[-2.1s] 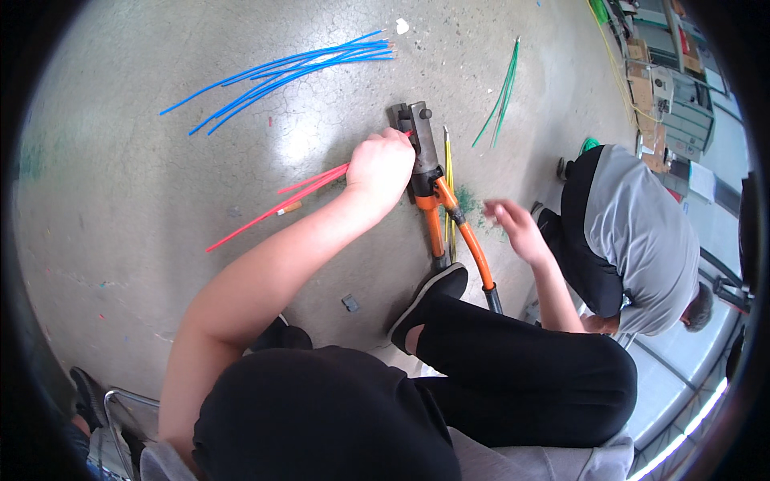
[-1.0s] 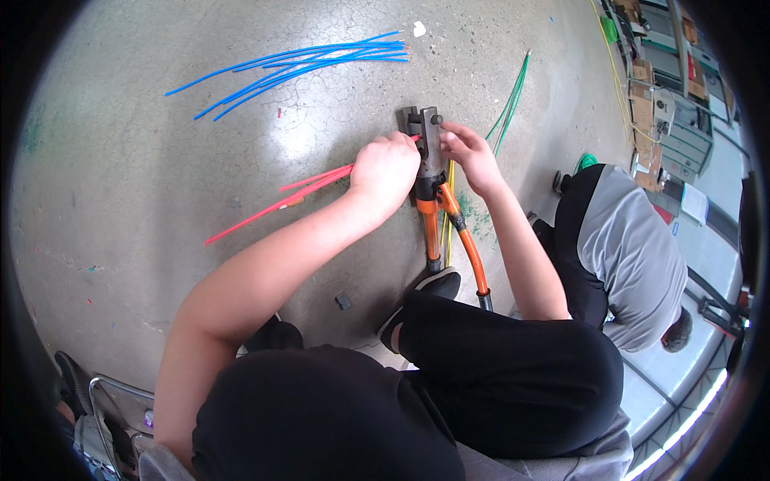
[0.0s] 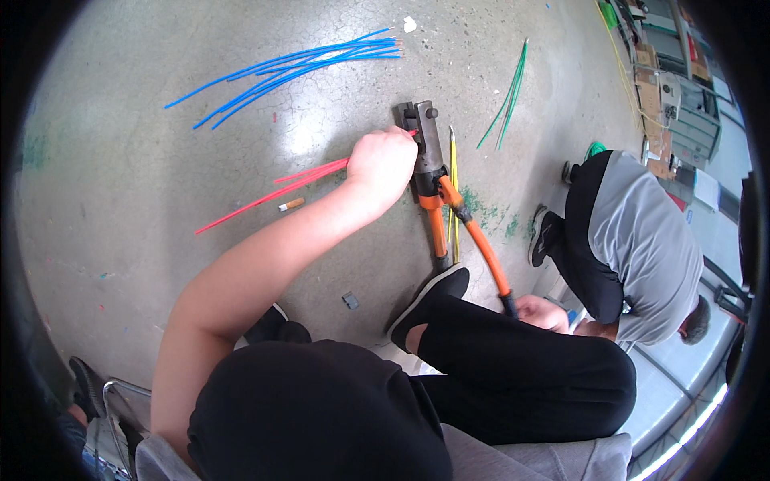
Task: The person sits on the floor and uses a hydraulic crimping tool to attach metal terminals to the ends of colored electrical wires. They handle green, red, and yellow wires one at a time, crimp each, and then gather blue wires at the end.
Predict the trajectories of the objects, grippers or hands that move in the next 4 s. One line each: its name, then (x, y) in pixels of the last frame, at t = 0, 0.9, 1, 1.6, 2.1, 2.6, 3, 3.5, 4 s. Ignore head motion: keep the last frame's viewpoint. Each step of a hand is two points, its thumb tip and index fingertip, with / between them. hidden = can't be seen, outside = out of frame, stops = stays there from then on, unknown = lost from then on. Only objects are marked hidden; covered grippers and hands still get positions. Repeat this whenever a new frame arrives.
bundle of red wires: (315, 174) (313, 172) (316, 170) (321, 175) (318, 172) (320, 175) (317, 173) (319, 177) (407, 132)
left hand: (393, 149)/(390, 146) (390, 148)/(387, 143) (394, 148)/(391, 144) (398, 149)/(394, 144) (396, 148)/(394, 143) (397, 150)/(394, 144) (394, 148)/(390, 143) (393, 147)/(389, 144) (401, 135)/(390, 140)
right hand: (515, 329)/(501, 323) (488, 180)/(472, 180) (463, 148)/(458, 139) (439, 133)/(436, 129) (439, 134)/(432, 129) (497, 288)/(482, 290) (471, 306)/(473, 308) (491, 299)/(488, 302) (502, 288)/(493, 305)

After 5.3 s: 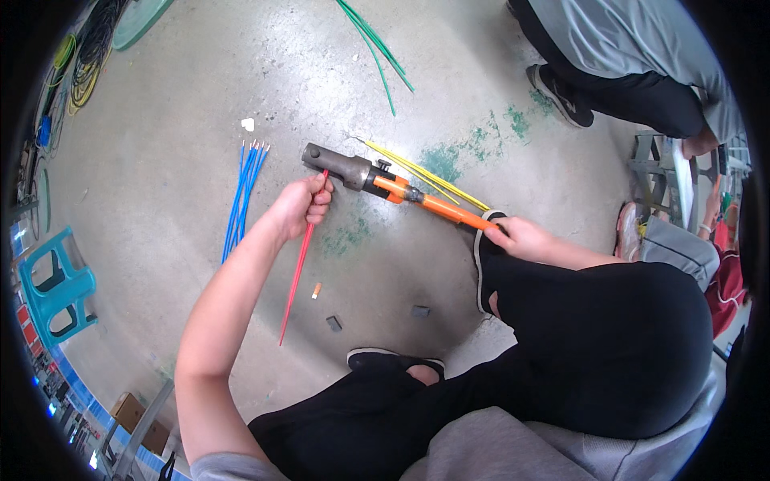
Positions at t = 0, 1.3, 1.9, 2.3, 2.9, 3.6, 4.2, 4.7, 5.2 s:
orange-handled hydraulic crimping tool: (390, 188) (397, 189) (399, 181) (405, 177) (400, 177) (398, 179) (387, 191) stops
bundle of red wires: (306, 243) (295, 258) (297, 256) (294, 268) (304, 227) (297, 250) (373, 308) (426, 295) (427, 278)
left hand: (322, 176)/(327, 187) (324, 165)/(328, 181) (325, 161)/(330, 176) (319, 195)/(331, 205) (323, 225)/(316, 218) (307, 243)/(306, 246) (384, 268)/(406, 267) (430, 263)/(438, 244) (417, 248)/(421, 255)
right hand: (486, 232)/(493, 234) (497, 232)/(504, 231) (490, 218)/(498, 220) (454, 153)/(462, 169) (374, 150)/(397, 158) (368, 152)/(399, 156) (414, 214)/(395, 215) (478, 207)/(450, 212) (503, 146)/(466, 161)

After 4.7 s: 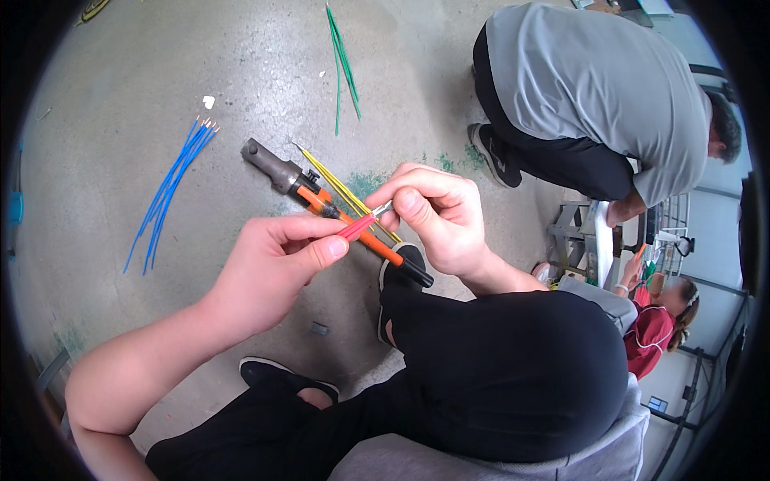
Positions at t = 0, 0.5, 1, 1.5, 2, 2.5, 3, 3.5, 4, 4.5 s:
bundle of red wires: (342, 236) (336, 224) (338, 244) (343, 246) (332, 243) (379, 60) (372, 48) stops
bundle of yellow wires: (345, 194) (345, 194) (345, 194) (345, 194) (345, 194) (345, 194) (344, 192) (357, 168) (289, 98) (186, 179)
left hand: (344, 244)/(354, 235) (334, 232)/(335, 244) (338, 251)/(341, 270) (348, 242)/(353, 270) (334, 250)/(335, 272) (246, 214)/(266, 242) (252, 237)/(265, 263) (263, 231)/(274, 255) (248, 79)/(295, 71) (187, 136)/(211, 193)
right hand: (398, 194)/(372, 201) (430, 156)/(395, 165) (383, 196)/(362, 212) (373, 203)/(356, 208) (354, 207)/(340, 208) (402, 34)/(412, 41) (341, 194)/(352, 186) (346, 165)/(352, 159) (306, 124)/(301, 118) (302, 129)/(297, 138)

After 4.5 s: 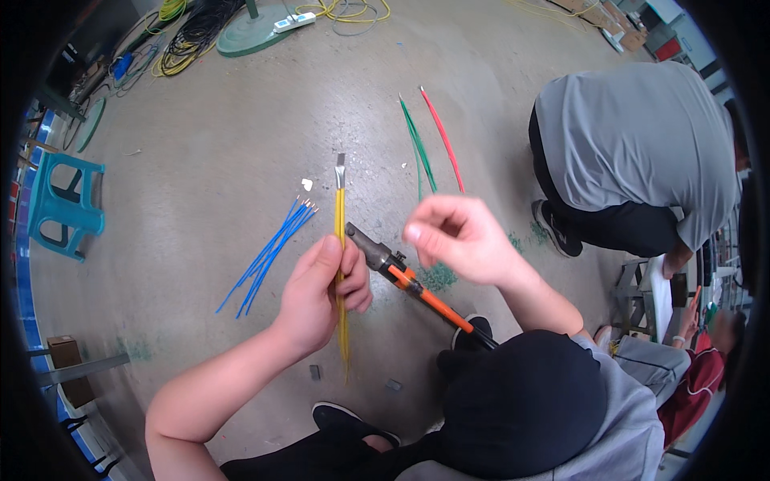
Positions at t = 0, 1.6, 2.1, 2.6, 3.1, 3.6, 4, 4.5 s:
orange-handled hydraulic crimping tool: (401, 277) (419, 269) (422, 267) (420, 267) (425, 265) (420, 267) stops
bundle of yellow wires: (340, 265) (272, 328) (281, 304) (274, 304) (268, 305) (275, 300) (279, 299) (281, 297)
left hand: (328, 231)/(343, 270) (343, 267)/(348, 277) (362, 259)/(367, 267) (363, 258)/(367, 262) (361, 258)/(362, 263) (361, 261)/(369, 259) stops
right hand: (408, 234)/(402, 237) (492, 341)/(492, 333) (499, 325)/(502, 330) (510, 310)/(510, 322) (500, 330)/(501, 336) (502, 342)/(500, 344) (510, 339)/(509, 344) (518, 348)/(514, 347)

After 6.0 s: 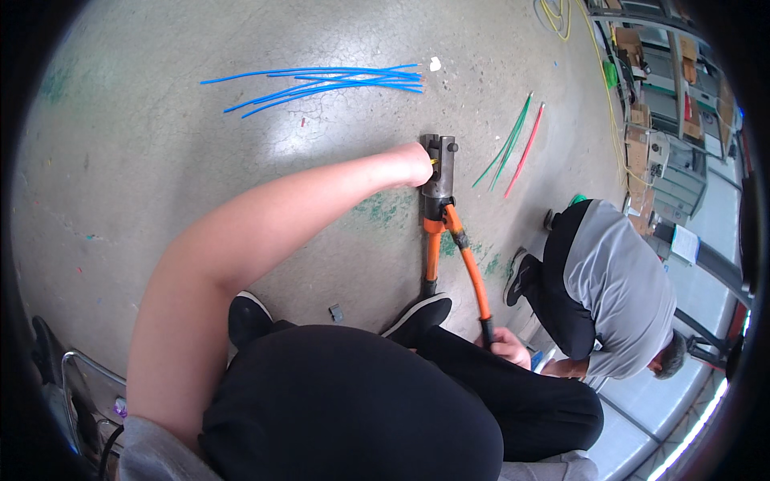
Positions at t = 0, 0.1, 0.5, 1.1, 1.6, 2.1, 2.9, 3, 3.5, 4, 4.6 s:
bundle of yellow wires: (432, 162) (433, 162) (433, 163) (433, 162) (433, 161) (436, 163) (332, 163) (341, 161) (362, 156) (357, 154) (331, 151)
left hand: (412, 175)/(413, 174) (413, 175)/(414, 175) (413, 175)/(413, 175) (412, 175)/(412, 173) (413, 173)/(411, 174) (416, 173)/(415, 172) (407, 153)/(393, 160) (411, 152)/(397, 159) (427, 154)/(416, 164) (426, 154)/(417, 163) (425, 150)/(410, 152)
right hand: (487, 346)/(476, 343) (502, 348)/(487, 344) (488, 348)/(478, 343) (490, 339)/(477, 340) (513, 299)/(475, 309) (453, 305)/(448, 319) (470, 300)/(454, 308) (454, 299)/(443, 305) (457, 296)/(441, 304) (457, 298)/(449, 305) (473, 297)/(464, 308)

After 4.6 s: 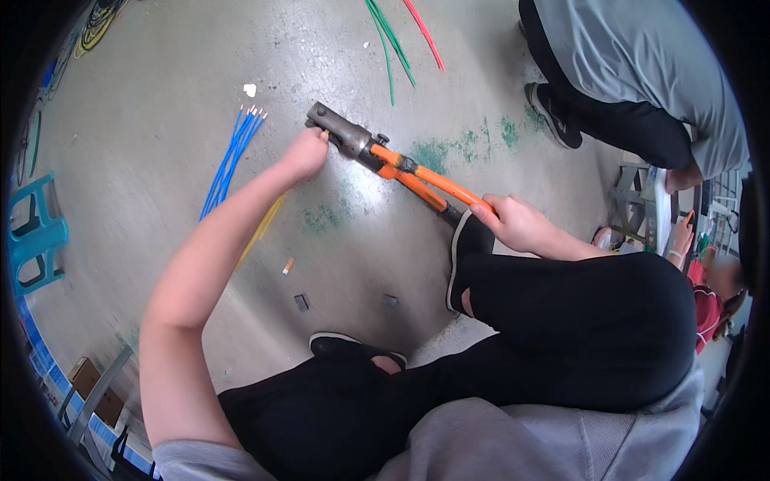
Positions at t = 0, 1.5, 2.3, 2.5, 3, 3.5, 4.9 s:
orange-handled hydraulic crimping tool: (390, 164) (389, 160) (387, 166) (389, 163) (391, 164) (394, 159) (406, 159)
bundle of yellow wires: (272, 214) (269, 213) (281, 200) (281, 199) (274, 204) (286, 194) (337, 132)
left hand: (325, 133)/(324, 142) (325, 134)/(325, 142) (323, 134)/(326, 141) (321, 135)/(324, 142) (317, 139)/(321, 143) (326, 133)/(337, 140) (323, 160)/(321, 165)
right hand: (473, 209)/(486, 219) (466, 211)/(471, 211) (482, 212)/(491, 208) (481, 214)/(487, 211) (471, 220)/(469, 213) (470, 213)/(470, 210) (475, 195)/(478, 211)

